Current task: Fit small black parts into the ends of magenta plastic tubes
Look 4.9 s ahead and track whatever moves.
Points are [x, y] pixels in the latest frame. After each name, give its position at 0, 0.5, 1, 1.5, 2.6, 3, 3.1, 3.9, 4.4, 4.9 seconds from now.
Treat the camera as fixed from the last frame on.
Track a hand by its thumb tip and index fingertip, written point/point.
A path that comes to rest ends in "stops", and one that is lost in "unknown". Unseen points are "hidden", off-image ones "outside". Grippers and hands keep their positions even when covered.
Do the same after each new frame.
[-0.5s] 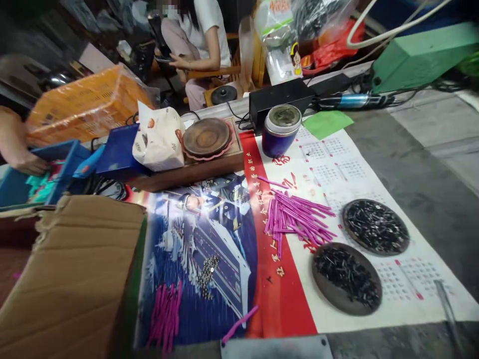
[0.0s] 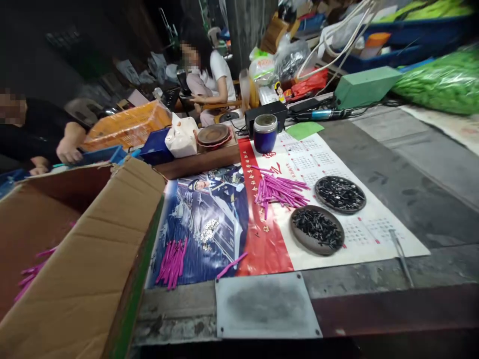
magenta plastic tube: [231, 265] [231, 265] [229, 264] [237, 327] outside outside outside hidden hidden outside

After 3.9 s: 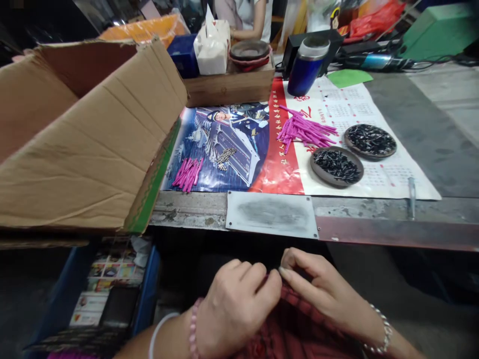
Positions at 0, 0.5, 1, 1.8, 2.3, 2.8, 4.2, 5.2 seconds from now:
magenta plastic tube: hidden hidden [264, 249] [230, 231] [244, 226] [260, 221] [273, 230] [278, 235]
left hand: [273, 282]/[279, 276] [269, 263]/[277, 259] [256, 251]/[268, 248] [223, 227]/[235, 235] unknown
right hand: [279, 267]/[294, 285] [278, 250]/[289, 267] [288, 225]/[287, 237] [227, 170]/[225, 174] [255, 210]/[247, 207] [278, 225]/[267, 219] [276, 234]/[274, 233] [290, 222]/[286, 252]

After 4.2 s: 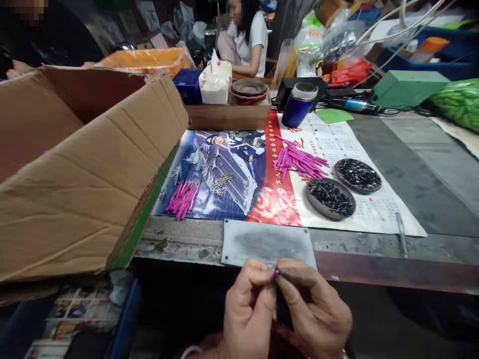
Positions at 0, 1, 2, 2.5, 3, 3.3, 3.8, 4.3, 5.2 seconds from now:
magenta plastic tube: [276, 272] [281, 279] [275, 284] [278, 289] [277, 286] [273, 288] [247, 251] [258, 260] [282, 281]
left hand: [271, 283]/[277, 286] [275, 286]/[283, 293] [274, 295]/[283, 296] [270, 298]/[279, 300] [269, 292]/[278, 298] [267, 293]/[274, 295] [239, 254]/[252, 255] [277, 245]/[288, 252] [291, 290]/[281, 282]
right hand: [280, 278]/[278, 278] [296, 267]/[291, 300] [294, 277]/[285, 302] [272, 296]/[272, 309] [272, 284]/[273, 305] [271, 283]/[275, 310] [331, 251]/[328, 253] [337, 255]/[331, 255] [285, 286]/[280, 292]

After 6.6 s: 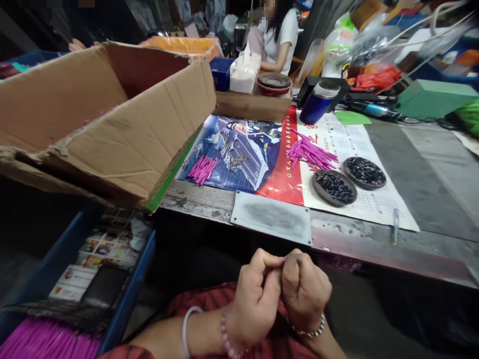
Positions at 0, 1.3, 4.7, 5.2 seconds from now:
left hand: [277, 269]/[287, 271] [262, 246]/[268, 248] outside [75, 355]/[69, 349]
right hand: [291, 256]/[284, 274] [276, 233]/[275, 247] unknown

